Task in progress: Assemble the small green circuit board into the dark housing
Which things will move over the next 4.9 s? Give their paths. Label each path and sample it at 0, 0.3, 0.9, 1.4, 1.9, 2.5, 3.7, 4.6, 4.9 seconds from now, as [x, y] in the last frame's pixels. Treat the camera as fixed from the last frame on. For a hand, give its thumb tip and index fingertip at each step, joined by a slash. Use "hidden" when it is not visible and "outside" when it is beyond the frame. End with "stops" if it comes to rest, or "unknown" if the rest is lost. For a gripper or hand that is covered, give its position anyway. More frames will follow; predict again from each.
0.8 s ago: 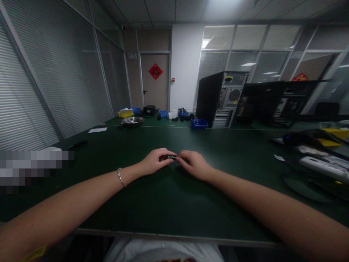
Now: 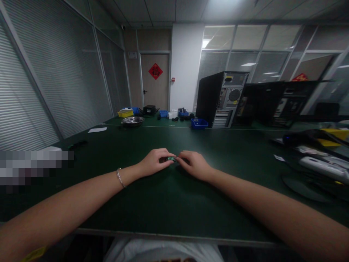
small dark housing: [165, 159] [165, 159] [165, 158] [165, 158] [165, 159] [173, 158] stops

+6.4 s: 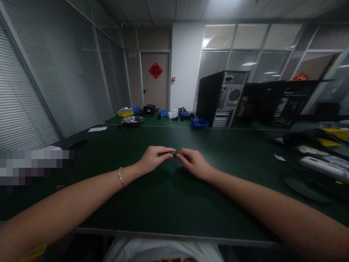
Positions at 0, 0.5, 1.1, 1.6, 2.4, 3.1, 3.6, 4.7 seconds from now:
small dark housing: [173, 154] [172, 170] [172, 171] [172, 165] [170, 159] stops
left hand: [172, 156]/[176, 151] [173, 167]/[177, 172] [174, 168]/[180, 168] [174, 174]/[173, 165] [170, 164]/[174, 155] [171, 162]/[174, 152] [173, 165]/[174, 154] [172, 162]/[174, 155]
right hand: [178, 157]/[178, 160] [179, 156]/[179, 160] [179, 158]/[178, 161] [179, 163]/[176, 162] [179, 168]/[176, 165] [177, 167]/[175, 161] [178, 162]/[175, 156] [176, 165]/[171, 157]

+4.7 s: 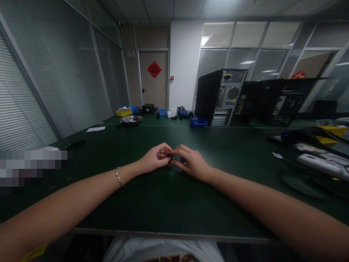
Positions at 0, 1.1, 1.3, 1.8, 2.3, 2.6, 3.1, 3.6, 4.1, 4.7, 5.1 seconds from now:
small dark housing: [170, 156] [168, 156] [167, 156] [163, 156] stops
left hand: [171, 161]/[173, 154] [169, 155]/[175, 152] [169, 154]/[174, 152] [171, 160]/[176, 155] stops
right hand: [175, 164]/[170, 156] [179, 152]/[177, 155] [177, 156]/[178, 161] [177, 157]/[180, 163] [177, 158]/[180, 164] [177, 159]/[179, 164] stops

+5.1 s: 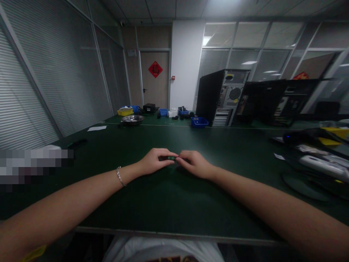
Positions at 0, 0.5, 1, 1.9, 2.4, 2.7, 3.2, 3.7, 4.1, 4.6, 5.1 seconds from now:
small dark housing: [165, 158] [165, 154] [170, 157] [166, 154] [173, 156] [173, 155] [174, 154] [173, 155] [173, 167] [173, 169] [173, 166]
left hand: [173, 163]/[178, 157] [172, 158]/[177, 153] [171, 156]/[177, 151] [173, 162]/[171, 155] [172, 159]/[175, 155] [173, 159]/[175, 154] [174, 158]/[174, 152] [173, 157]/[175, 152] [174, 166]/[177, 167] [175, 163]/[177, 162] [172, 173]/[172, 164]
right hand: [178, 161]/[179, 165] [177, 164]/[176, 166] [178, 160]/[174, 160] [178, 159]/[178, 162] [179, 158]/[180, 162] [178, 157]/[179, 161] [178, 156]/[177, 161] [178, 157]/[178, 162] [179, 156]/[180, 161] [179, 156]/[179, 160] [178, 172]/[177, 166]

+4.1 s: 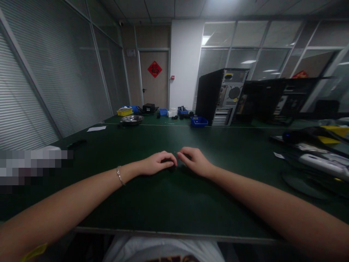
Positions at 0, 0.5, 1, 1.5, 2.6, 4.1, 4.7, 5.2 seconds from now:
small dark housing: [173, 167] [173, 168] [173, 165] [172, 161] [171, 157] [171, 158] [172, 155] [165, 156]
left hand: [173, 165]/[177, 167] [174, 163]/[177, 162] [172, 172]/[172, 164] [171, 168]/[175, 158] [173, 166]/[176, 154] [171, 162]/[175, 155] [170, 156]/[177, 153] [173, 161]/[179, 155]
right hand: [179, 155]/[179, 161] [179, 156]/[178, 160] [178, 171]/[176, 165] [176, 167]/[176, 163] [178, 162]/[176, 158] [176, 159]/[176, 157] stops

